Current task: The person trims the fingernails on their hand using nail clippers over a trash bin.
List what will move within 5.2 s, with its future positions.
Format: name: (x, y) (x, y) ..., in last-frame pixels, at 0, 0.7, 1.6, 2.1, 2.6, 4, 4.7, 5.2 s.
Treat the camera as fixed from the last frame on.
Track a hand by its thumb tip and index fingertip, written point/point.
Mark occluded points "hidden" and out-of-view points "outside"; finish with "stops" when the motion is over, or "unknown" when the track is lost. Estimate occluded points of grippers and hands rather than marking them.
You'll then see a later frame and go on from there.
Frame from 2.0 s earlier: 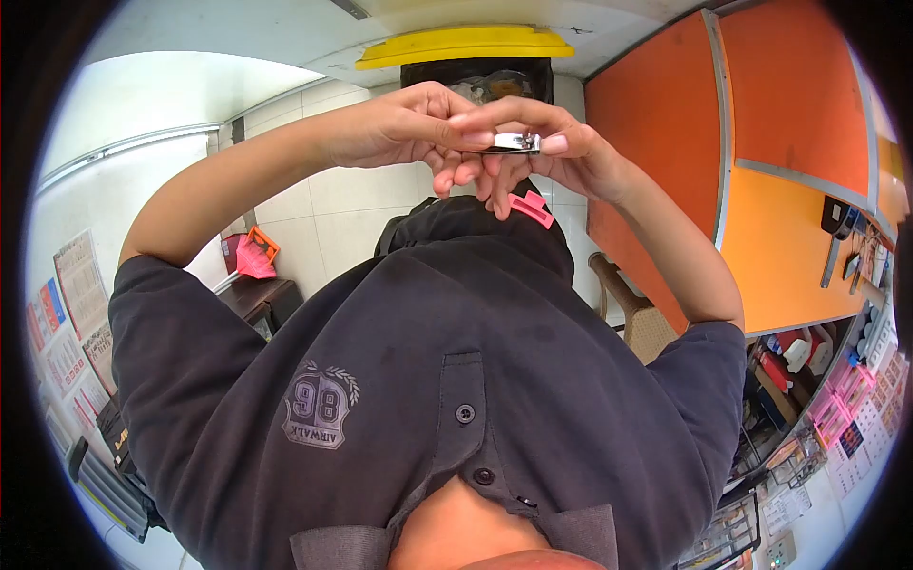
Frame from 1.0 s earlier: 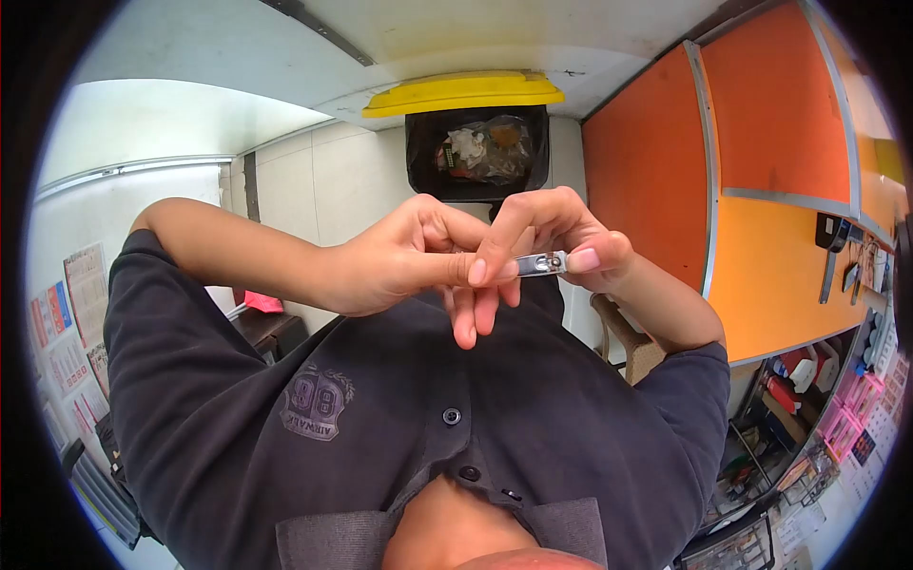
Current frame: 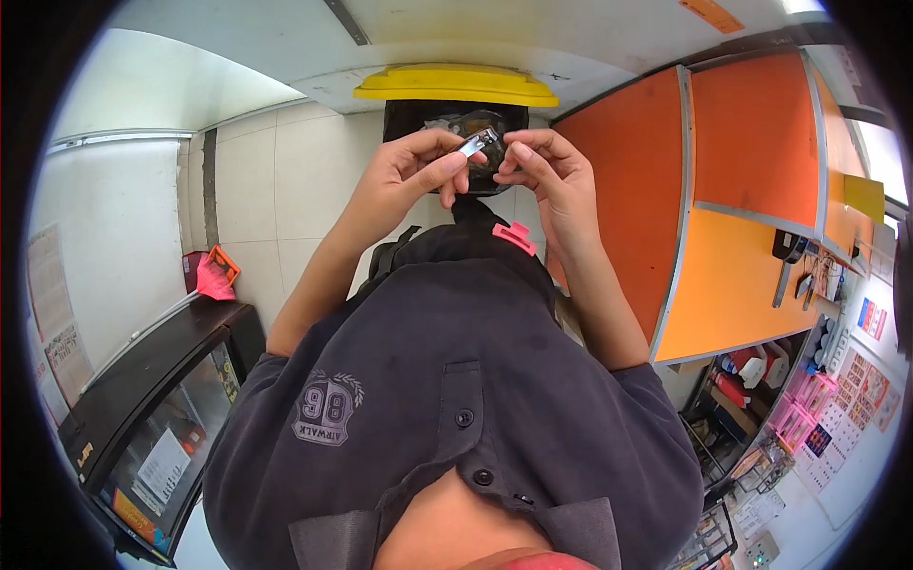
silver nail clippers: (475, 144) (486, 208) (484, 222) (472, 211) (463, 211) (478, 220) (477, 213) (458, 166)
left hand: (462, 160)/(477, 163) (474, 217)/(485, 212) (475, 233)/(480, 230) (461, 220)/(468, 221) (457, 221)/(465, 221) (472, 227)/(478, 229) (467, 216)/(474, 225) (449, 169)/(454, 182)
right hand: (522, 147)/(509, 138) (530, 209)/(521, 205) (521, 223)/(517, 221) (516, 205)/(504, 211) (500, 205)/(494, 213) (508, 216)/(500, 216) (506, 209)/(497, 211) (481, 160)/(475, 165)

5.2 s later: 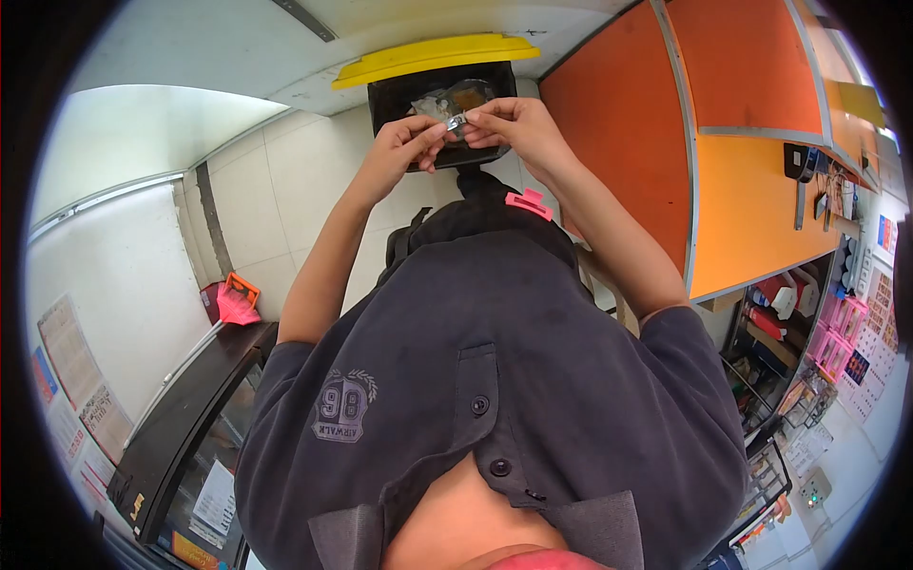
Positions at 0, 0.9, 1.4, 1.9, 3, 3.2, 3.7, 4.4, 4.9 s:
silver nail clippers: (451, 124) (434, 102) (442, 108) (436, 97) (448, 114) (455, 125) (465, 123) (463, 128) (470, 142)
left hand: (442, 128)/(451, 141) (424, 104)/(434, 119) (430, 111)/(441, 123) (427, 101)/(439, 112) (445, 137)/(445, 120) (465, 149)/(458, 130) (463, 146)/(456, 129) (457, 140)/(457, 128) (460, 153)/(469, 147)
right hand: (473, 113)/(468, 121) (452, 93)/(448, 99) (459, 98)/(455, 106) (465, 87)/(457, 94) (510, 101)/(479, 106) (504, 109)/(483, 112) (498, 118)/(494, 131) (493, 121)/(489, 127) (495, 130)/(490, 138)

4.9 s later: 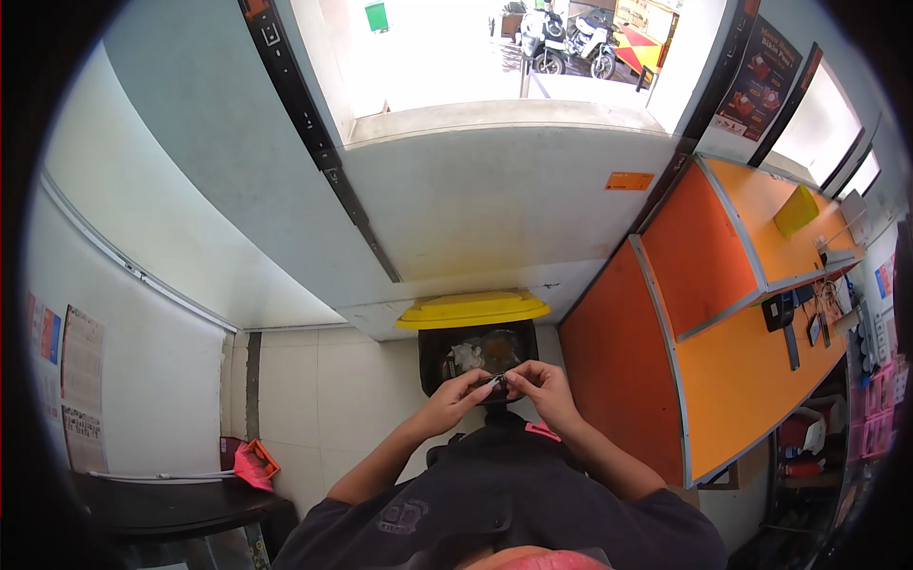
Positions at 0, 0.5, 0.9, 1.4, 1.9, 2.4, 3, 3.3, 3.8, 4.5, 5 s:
silver nail clippers: (495, 382) (493, 398) (494, 387) (494, 368) (494, 343) (492, 349) (495, 358) (496, 358) (496, 360) (498, 354) (507, 358)
left hand: (488, 389)/(494, 385) (486, 407)/(494, 402) (490, 395)/(494, 393) (491, 374)/(494, 377) (491, 348)/(492, 353) (489, 353)/(489, 360) (490, 362)/(493, 367) (492, 362)/(493, 368) (492, 364)/(493, 370) (497, 358)/(497, 362) (506, 362)/(507, 364)
right hand: (510, 375)/(507, 380) (508, 391)/(507, 395) (508, 382)/(506, 384) (505, 364)/(504, 368) (505, 340)/(502, 343) (503, 345)/(502, 349) (507, 354)/(503, 357) (508, 355)/(504, 358) (506, 359)/(504, 361) (510, 351)/(507, 352) (521, 353)/(505, 339)

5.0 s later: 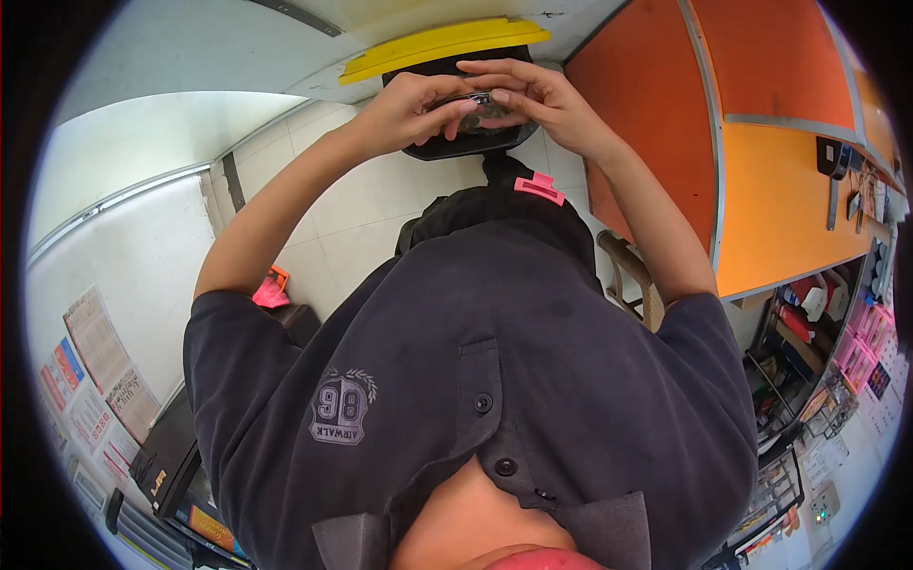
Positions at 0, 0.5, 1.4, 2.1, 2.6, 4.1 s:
silver nail clippers: (475, 98) (494, 102) (479, 100) (476, 107) (472, 109) (423, 80)
left hand: (473, 105)/(476, 108) (491, 105)/(487, 107) (474, 116)/(478, 105) (470, 119)/(467, 131) (466, 121)/(465, 125) (426, 92)/(413, 77)
right hand: (497, 89)/(468, 70) (516, 92)/(488, 71) (510, 90)/(497, 91) (504, 97)/(492, 97) (499, 96)/(488, 101) (502, 76)/(476, 77)

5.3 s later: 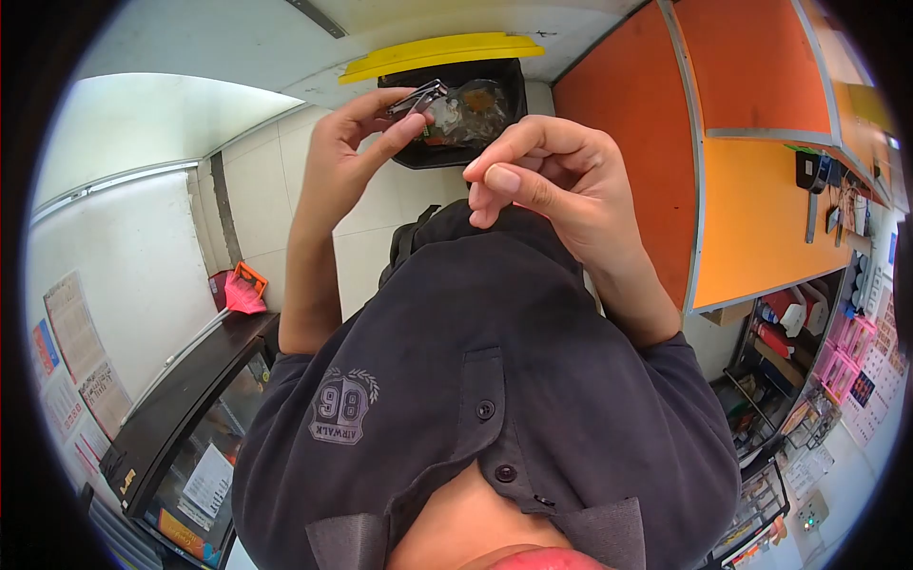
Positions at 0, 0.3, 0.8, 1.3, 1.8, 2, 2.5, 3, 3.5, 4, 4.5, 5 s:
silver nail clippers: (419, 98) (422, 128) (444, 187) (443, 186) (435, 188) (430, 188) (431, 178) (439, 175) (450, 180) (466, 182) (469, 146) (423, 79)
left hand: (412, 122)/(420, 101) (407, 162)/(418, 116) (414, 225)/(434, 178) (419, 219)/(435, 177) (414, 219)/(433, 182) (413, 222)/(429, 185) (426, 200)/(437, 177) (427, 200)/(444, 171) (438, 210)/(453, 175) (455, 202)/(469, 182) (460, 151)/(470, 148) (424, 93)/(422, 72)
right hand: (501, 173)/(482, 173) (507, 179)/(498, 164) (507, 201)/(516, 187) (500, 208)/(508, 195) (493, 201)/(497, 189) (486, 201)/(490, 190) (484, 200)/(491, 187) (491, 197)/(495, 188) (503, 191)/(507, 185) (516, 196)/(520, 190) (509, 161)/(517, 159) (524, 98)/(521, 93)

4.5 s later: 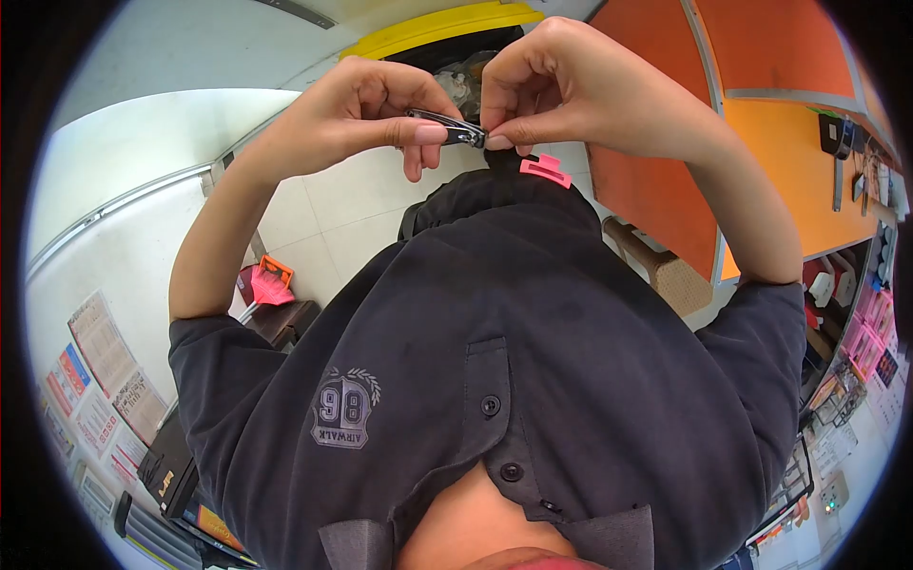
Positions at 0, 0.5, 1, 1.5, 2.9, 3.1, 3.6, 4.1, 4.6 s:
silver nail clippers: (452, 130) (406, 61) (402, 106) (417, 142) (445, 133) (447, 132) (456, 118) (441, 103) (434, 105)
left hand: (441, 137)/(455, 130) (409, 76)/(404, 53) (387, 133)/(407, 86) (400, 158)/(428, 131) (428, 132)/(446, 132) (431, 129)/(446, 130) (434, 116)/(448, 118) (436, 117)/(449, 103) (432, 120)/(442, 100)
right hand: (497, 142)/(507, 139) (504, 69)/(502, 64) (507, 99)/(493, 98) (476, 146)/(478, 145) (486, 137)/(487, 137) (485, 135)/(486, 135) (495, 119)/(490, 119) (498, 93)/(489, 98) (485, 92)/(480, 100)

